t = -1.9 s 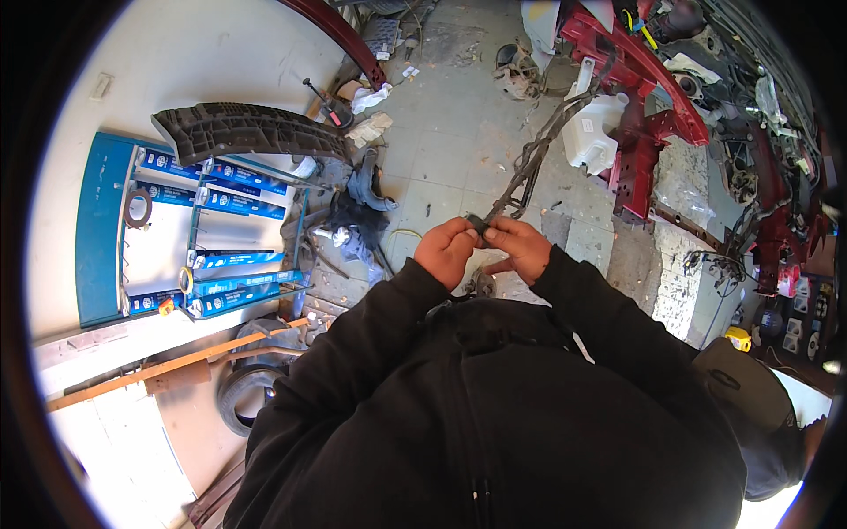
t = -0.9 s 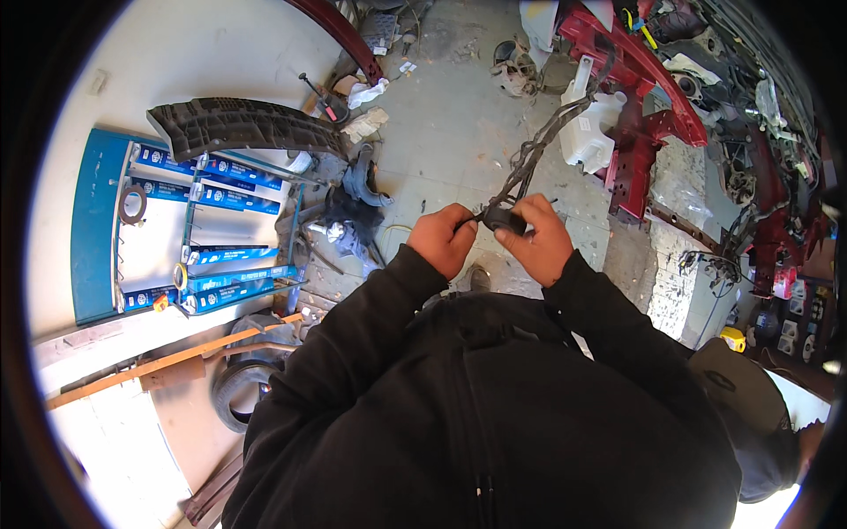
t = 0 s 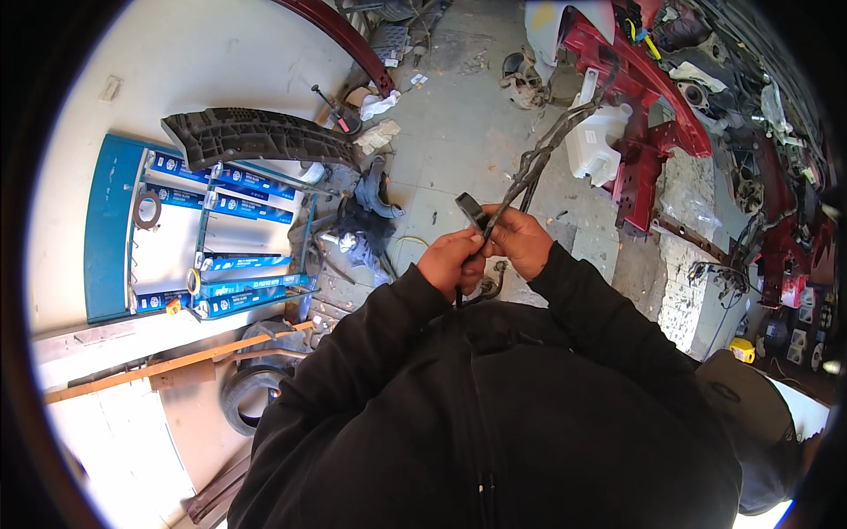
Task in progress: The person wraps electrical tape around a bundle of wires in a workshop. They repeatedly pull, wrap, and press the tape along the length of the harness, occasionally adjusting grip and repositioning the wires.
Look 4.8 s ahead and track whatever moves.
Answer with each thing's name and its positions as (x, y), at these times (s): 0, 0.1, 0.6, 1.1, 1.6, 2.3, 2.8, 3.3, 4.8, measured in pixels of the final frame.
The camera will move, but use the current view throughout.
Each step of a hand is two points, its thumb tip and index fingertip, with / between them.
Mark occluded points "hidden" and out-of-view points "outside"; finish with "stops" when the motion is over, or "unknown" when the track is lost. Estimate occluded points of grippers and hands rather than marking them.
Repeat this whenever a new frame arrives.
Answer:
black electrical tape roll: (471, 210) (471, 215) (506, 227) (501, 252) (479, 223) (510, 220) (507, 244) (483, 210) (491, 219)
left hand: (477, 238)/(485, 252) (479, 239)/(485, 252) (480, 248)/(483, 234) (486, 240)/(481, 247) (492, 244)/(498, 259) (483, 242)/(485, 244) (492, 235)/(493, 249) (490, 234)/(493, 251) (481, 217)/(483, 234)
right hand: (488, 227)/(475, 214) (488, 226)/(473, 209) (505, 246)/(508, 231) (499, 239)/(490, 250) (499, 234)/(486, 220) (508, 232)/(514, 224) (506, 231)/(498, 242) (495, 226)/(482, 211) (496, 222)/(488, 233)

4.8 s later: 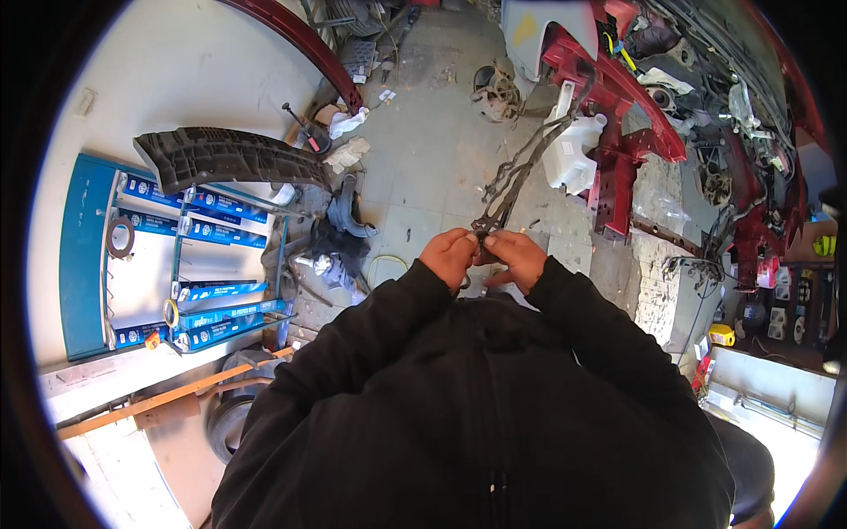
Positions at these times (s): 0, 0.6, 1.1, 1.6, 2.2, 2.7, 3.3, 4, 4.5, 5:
black electrical tape roll: (482, 235) (458, 206) (493, 207) (494, 237) (465, 212) (490, 204) (492, 236) (475, 203) (502, 220) (501, 244)
left hand: (473, 234)/(476, 251) (461, 231)/(471, 224) (466, 232)/(465, 228) (481, 226)/(478, 239) (477, 232)/(487, 238) (473, 230)/(477, 235) (479, 219)/(479, 234) (479, 226)/(485, 237) (478, 227)/(476, 223) (486, 226)/(488, 244)
right hand: (488, 238)/(479, 249) (475, 224)/(467, 209) (489, 218)/(498, 211) (494, 228)/(482, 233) (488, 222)/(478, 209) (483, 209)/(496, 206) (495, 221)/(481, 233) (486, 215)/(472, 201) (496, 232)/(505, 224) (499, 232)/(487, 239)

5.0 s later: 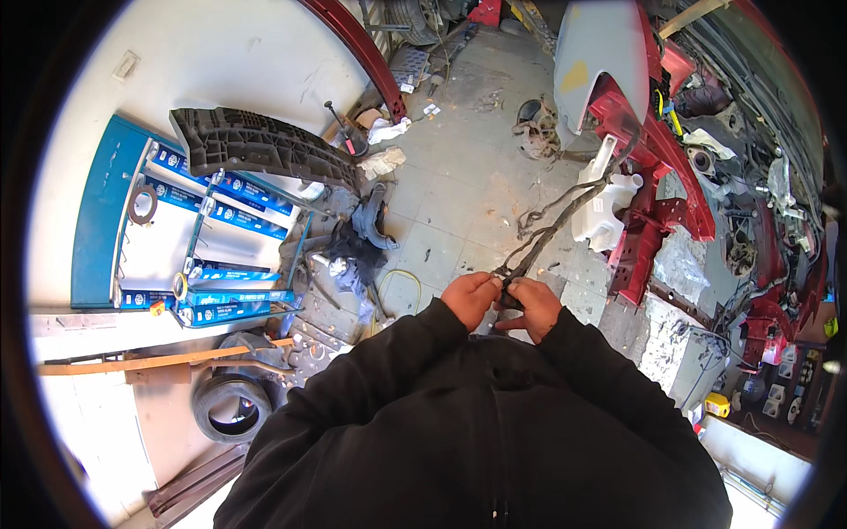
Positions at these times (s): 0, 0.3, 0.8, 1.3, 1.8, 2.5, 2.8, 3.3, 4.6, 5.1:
black electrical tape roll: (510, 296) (495, 262) (497, 255) (530, 289) (538, 320) (511, 276) (500, 266) (533, 263) (501, 252) (530, 261)
black wiring harness: (545, 233) (547, 227) (544, 224) (543, 237) (560, 253) (553, 238) (552, 235) (562, 220) (555, 220) (550, 216)
left hand: (498, 278)/(496, 296) (496, 280)/(496, 299) (493, 279)/(503, 266) (505, 289)/(501, 287) (528, 308)/(519, 318) (509, 290)/(508, 309) (509, 285)/(513, 299) (507, 280)/(509, 276) (504, 274)/(509, 286) (502, 269)/(505, 264)
right hand: (510, 285)/(497, 289) (506, 277)/(496, 268) (511, 281)/(512, 267) (524, 295)/(532, 294) (543, 303)/(532, 318) (520, 289)/(509, 282) (516, 276)/(508, 264) (524, 271)/(533, 265) (515, 263)/(510, 247) (529, 275)/(536, 265)

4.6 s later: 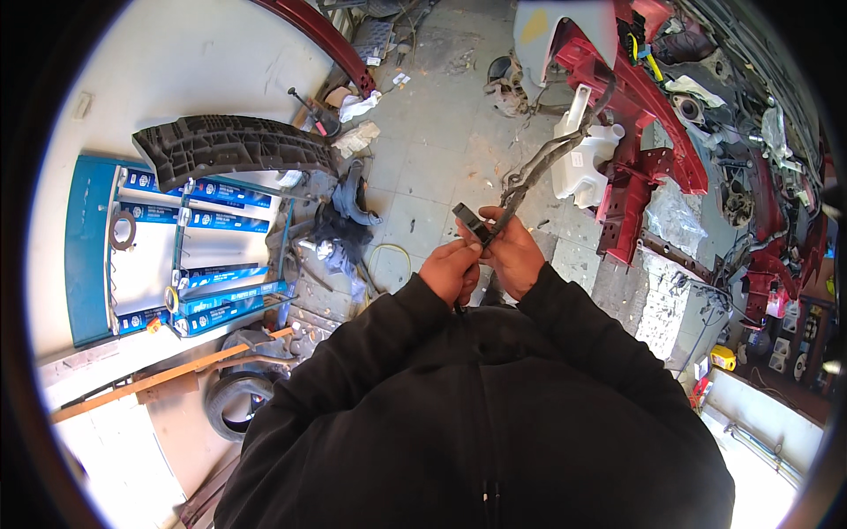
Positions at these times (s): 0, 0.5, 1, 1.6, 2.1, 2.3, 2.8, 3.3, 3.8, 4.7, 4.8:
black electrical tape roll: (471, 221) (500, 229) (498, 253) (466, 219) (472, 210) (493, 217) (503, 254) (477, 220) (476, 213) (494, 247) (494, 245)
left hand: (474, 244)/(482, 257) (473, 240)/(476, 234) (481, 243)/(484, 254) (471, 239)/(475, 256) (470, 239)/(477, 228) (474, 239)/(479, 238) (485, 241)/(488, 257) (477, 239)/(481, 258) (480, 241)/(491, 237) (506, 228)/(487, 234) (501, 231)/(481, 237)
right hand: (486, 231)/(481, 214) (500, 244)/(507, 232) (499, 242)/(485, 252) (479, 236)/(469, 224) (495, 237)/(504, 209) (487, 231)/(496, 226) (505, 240)/(493, 251) (486, 237)/(474, 230) (494, 238)/(495, 206) (502, 240)/(494, 246) (498, 241)/(492, 247)

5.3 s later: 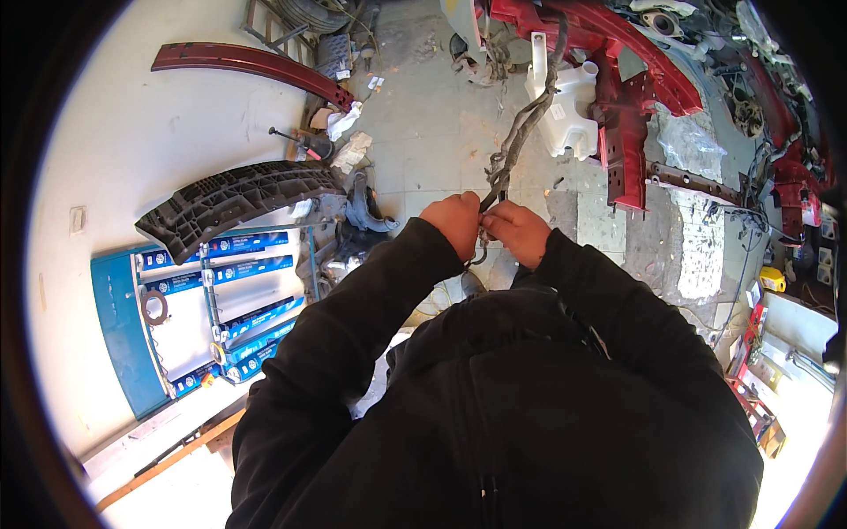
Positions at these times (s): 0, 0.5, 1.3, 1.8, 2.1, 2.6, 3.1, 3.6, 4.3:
black electrical tape roll: (518, 215) (546, 202) (500, 238) (469, 185) (460, 157) (393, 239) (368, 289) (375, 264) (365, 254)
black wiring harness: (507, 156) (479, 137) (455, 153) (434, 189) (408, 208) (359, 272) (358, 307) (350, 299) (349, 292)
left hand: (473, 219)/(465, 213) (444, 192)/(429, 189) (381, 177)/(376, 173) (455, 314)/(462, 291) (380, 300)/(385, 291) (333, 327)/(342, 314) (355, 339)/(352, 321) (308, 333)/(306, 328) (335, 359)/(322, 347)
right hand: (481, 218)/(484, 232) (533, 203)/(529, 205) (494, 253)/(487, 238) (450, 201)/(464, 194) (437, 172)/(444, 157) (379, 260)/(384, 237) (371, 305)/(367, 291) (375, 289)/(378, 271) (372, 261)/(362, 253)

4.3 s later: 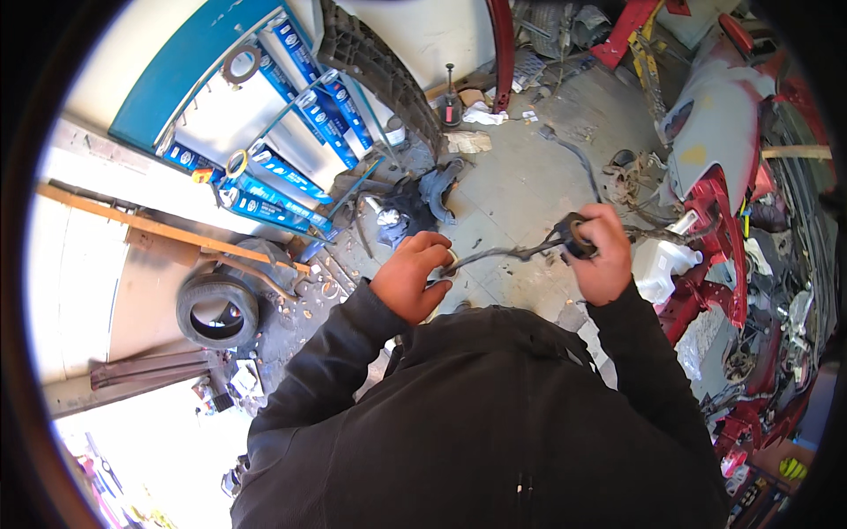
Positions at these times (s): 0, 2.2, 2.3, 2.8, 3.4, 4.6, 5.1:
black electrical tape roll: (577, 235) (678, 249) (679, 248) (697, 253) (732, 276) (688, 284) (688, 279)
black wiring harness: (543, 246) (652, 269) (652, 270) (660, 281) (689, 270) (674, 273) (675, 265)
left hand: (451, 279)/(455, 259) (553, 237)/(559, 223) (559, 258)/(567, 242) (601, 258)/(611, 264) (537, 271)/(543, 259) outside (678, 393)/(667, 376)
right hand: (569, 243)/(583, 235) (674, 248)/(664, 248) (679, 246)/(669, 246) (702, 252)/(695, 251) (741, 281)/(734, 273) (677, 286)/(673, 267) (683, 287)/(678, 261)

